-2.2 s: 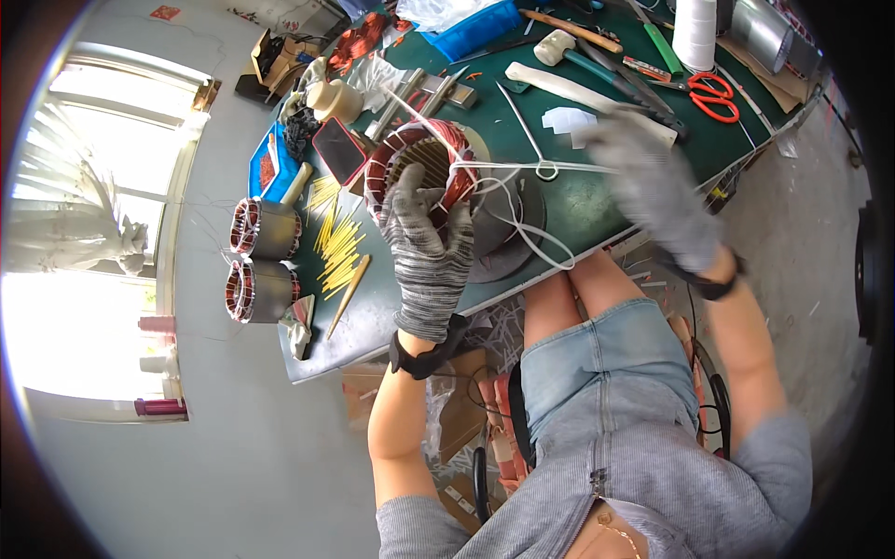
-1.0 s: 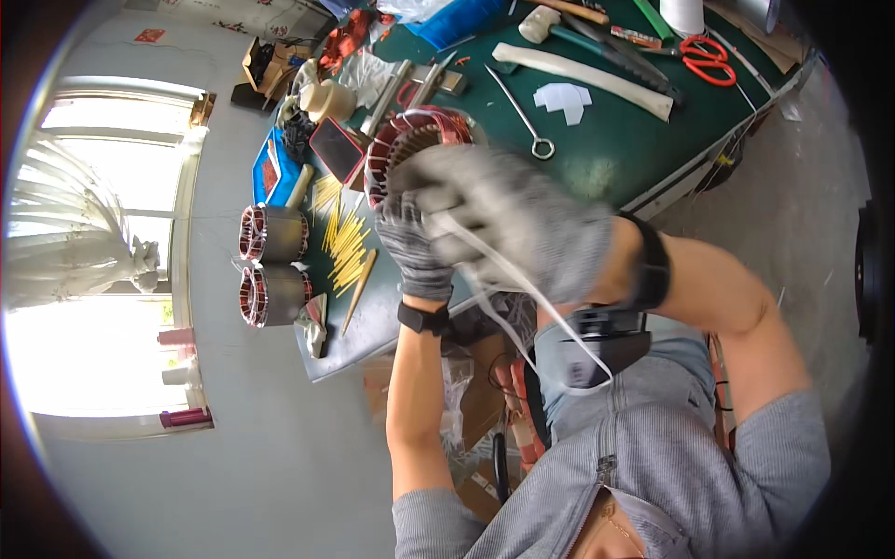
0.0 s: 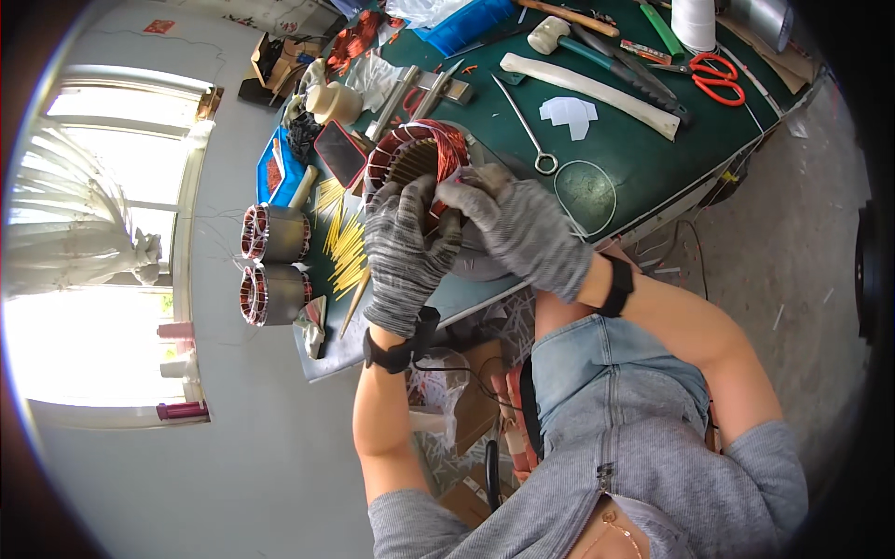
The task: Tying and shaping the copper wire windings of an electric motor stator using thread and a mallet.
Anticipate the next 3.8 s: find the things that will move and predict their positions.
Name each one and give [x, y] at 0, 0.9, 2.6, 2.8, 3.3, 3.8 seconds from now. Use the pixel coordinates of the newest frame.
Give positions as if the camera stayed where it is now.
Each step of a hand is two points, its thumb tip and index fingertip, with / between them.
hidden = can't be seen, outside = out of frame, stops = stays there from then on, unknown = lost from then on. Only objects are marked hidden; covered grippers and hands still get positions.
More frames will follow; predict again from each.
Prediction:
white binding thread: [585, 196] [586, 223] [496, 186] [464, 203] [495, 253] [550, 235]
left hand: [452, 219]/[437, 190] [456, 213]/[440, 188] [447, 220]/[434, 201] [447, 221]/[435, 200] [439, 223]/[343, 176] [442, 226]/[405, 198]
right hand: [467, 225]/[444, 192] [741, 258]/[732, 246] [546, 163]/[523, 130] [498, 221]/[459, 186] [523, 301]/[493, 274] [705, 244]/[694, 238]

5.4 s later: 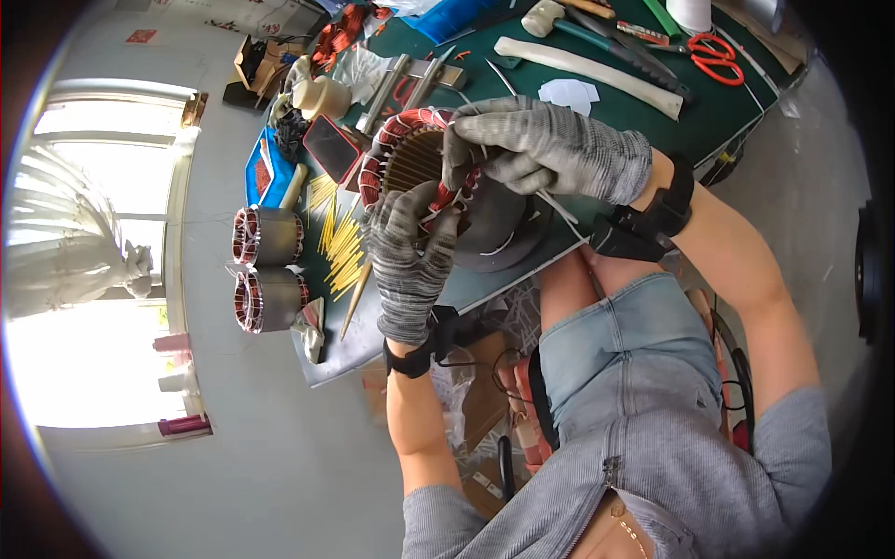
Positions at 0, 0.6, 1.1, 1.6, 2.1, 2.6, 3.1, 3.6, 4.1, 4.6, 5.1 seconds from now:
stator with copper windings: [422, 162] [426, 165] [423, 164] [425, 162] [422, 188] [422, 176] [415, 181] [420, 178] [420, 183] [428, 177] [415, 185]
white binding thread: [557, 207] [519, 162] [486, 198] [502, 202] [420, 129] [597, 175] [467, 198] [553, 190] [625, 220] [497, 225] [544, 340]
left hand: [451, 210]/[435, 190] [452, 208]/[441, 169] [458, 204]/[439, 163] [452, 208]/[424, 163] [459, 201]/[356, 158] [468, 209]/[449, 181] [466, 209]/[450, 183] [469, 205]/[448, 183] [468, 207]/[447, 181] [463, 206]/[444, 171] [462, 197]/[435, 189]
right hand: [469, 139]/[458, 165] [613, 171]/[608, 149] [519, 201]/[517, 191] [518, 192]/[498, 155] [423, 182]/[372, 152] [735, 185]/[725, 178] [389, 120]/[377, 111] [584, 212]/[588, 202] [755, 198]/[745, 194] [509, 225]/[499, 230] [465, 167]/[491, 198]

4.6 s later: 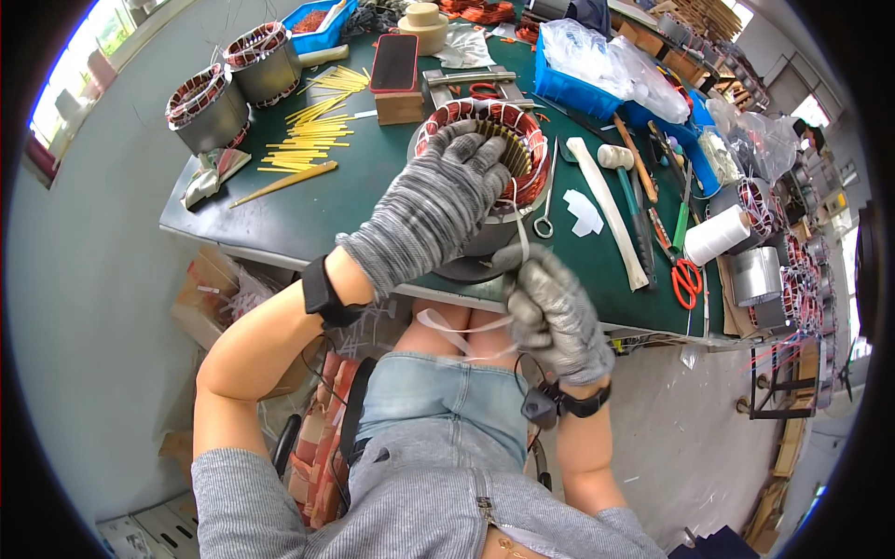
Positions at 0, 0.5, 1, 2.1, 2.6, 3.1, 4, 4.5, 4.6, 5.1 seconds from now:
stator with copper windings: [482, 161] [470, 155] [494, 152] [533, 156] [502, 156] [500, 152] [492, 150] [489, 149] [488, 150] [498, 154]
white binding thread: [520, 240] [489, 350] [526, 181] [457, 200] [516, 267] [527, 306] [537, 183] [514, 181] [518, 180] [558, 278]
round dark turntable stand: [475, 263] [495, 253] stops
left hand: [481, 204]/[497, 170] [488, 198]/[482, 173] [487, 204]/[488, 180] [501, 195]/[507, 110] [478, 198]/[522, 150] [477, 214]/[520, 166] [479, 201]/[483, 177] [479, 203]/[492, 171] [476, 201]/[487, 171] [483, 201]/[496, 168]
right hand: [530, 248]/[517, 245] [542, 186]/[544, 221] [588, 178]/[574, 163] [498, 187]/[500, 161] [561, 305]/[571, 294] [519, 252]/[506, 242] [598, 188]/[593, 166] [523, 215]/[549, 163] [522, 216]/[551, 168] [505, 220]/[537, 177]

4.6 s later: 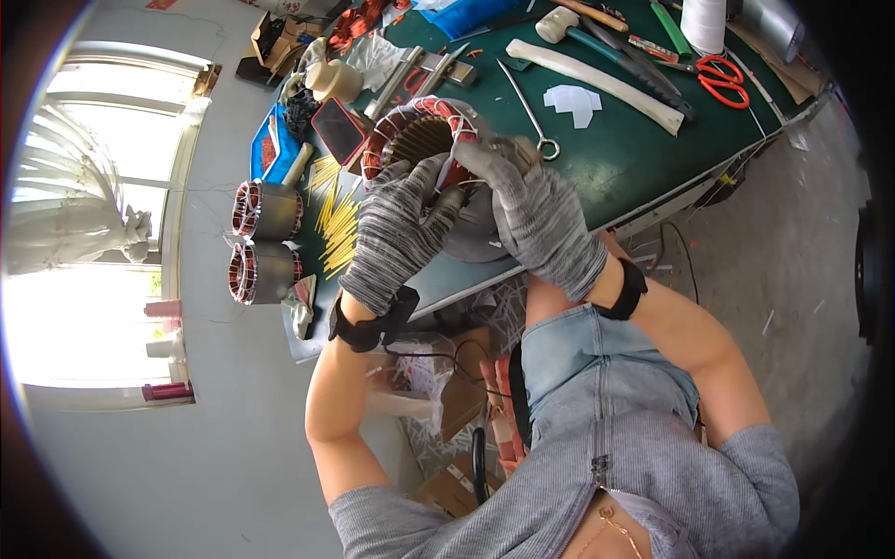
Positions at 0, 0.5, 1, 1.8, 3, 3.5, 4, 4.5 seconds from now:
white binding thread: [447, 168] [567, 205] [390, 168] [512, 218] [511, 275] [518, 188] [457, 182] [476, 184]
round dark turntable stand: [477, 240] [477, 240] [477, 240] [501, 221] hidden [479, 236] stops
left hand: [454, 197]/[445, 163] [460, 191]/[446, 157] [443, 180]/[362, 142] [442, 207]/[418, 162] [459, 202]/[441, 182] [455, 197]/[442, 177] [458, 189]/[446, 161] [464, 186]/[456, 153]
right hand: [487, 183]/[454, 138] [484, 194]/[463, 147] [443, 198]/[421, 170] [573, 241]/[576, 216] [489, 192]/[491, 205] [493, 127]/[473, 113] [492, 191]/[451, 146] [505, 164]/[460, 113]

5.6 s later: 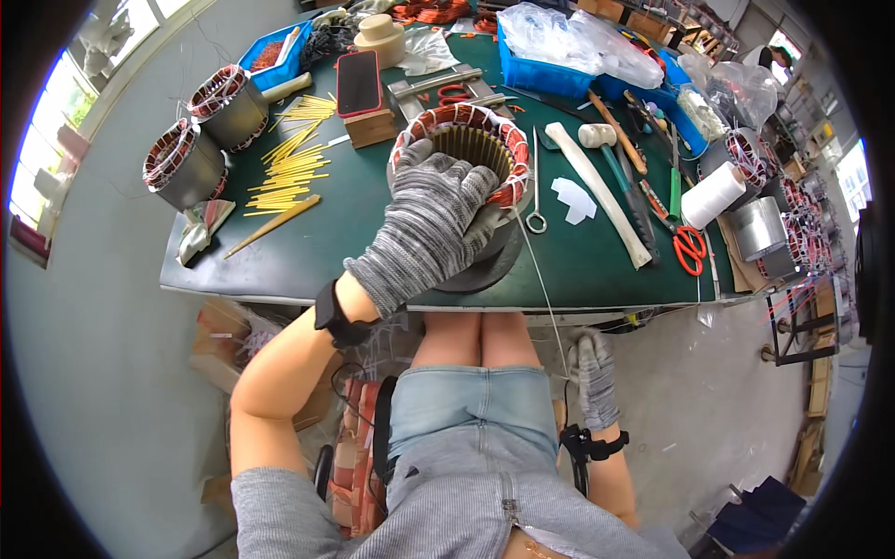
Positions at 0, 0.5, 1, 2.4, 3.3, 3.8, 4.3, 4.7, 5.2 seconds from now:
white binding thread: [538, 279] [508, 252] [477, 255] [469, 228] [485, 232] [486, 232] [477, 236] [482, 252] [452, 273]
left hand: [482, 209]/[486, 178] [478, 210]/[480, 174] [461, 212]/[467, 184] [465, 212]/[468, 190] [468, 215]/[469, 192] [468, 213]/[468, 189] [467, 218]/[464, 190] [466, 221]/[466, 190] [473, 209]/[472, 188]
right hand: [580, 333]/[571, 330] [521, 269]/[504, 263] [508, 174]/[503, 192] [509, 192]/[515, 169] [551, 183]/[543, 179] [526, 189]/[522, 181] [497, 205]/[509, 182] [472, 200]/[468, 179] [406, 437]/[378, 428]

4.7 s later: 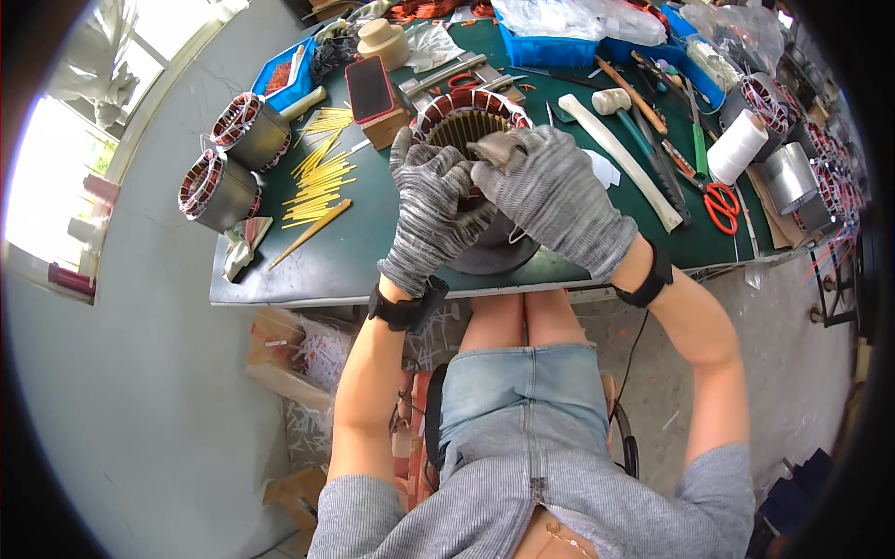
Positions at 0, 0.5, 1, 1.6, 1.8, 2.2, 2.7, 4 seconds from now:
white binding thread: [516, 233] [490, 257] [521, 191] [506, 201] [556, 225] [629, 258] [514, 240] [514, 240]
left hand: [489, 205]/[483, 175] [493, 192]/[487, 172] [491, 193]/[484, 174] [496, 192]/[489, 175] [493, 194]/[487, 176] [475, 192]/[474, 171] [465, 202]/[468, 178] [485, 197]/[487, 149]
right hand: [487, 184]/[479, 165] [445, 419]/[418, 412] [551, 175]/[542, 143] [531, 181]/[519, 160] [610, 278]/[607, 272] [736, 322]/[736, 308] [712, 275]/[722, 270] [679, 144]/[681, 128]

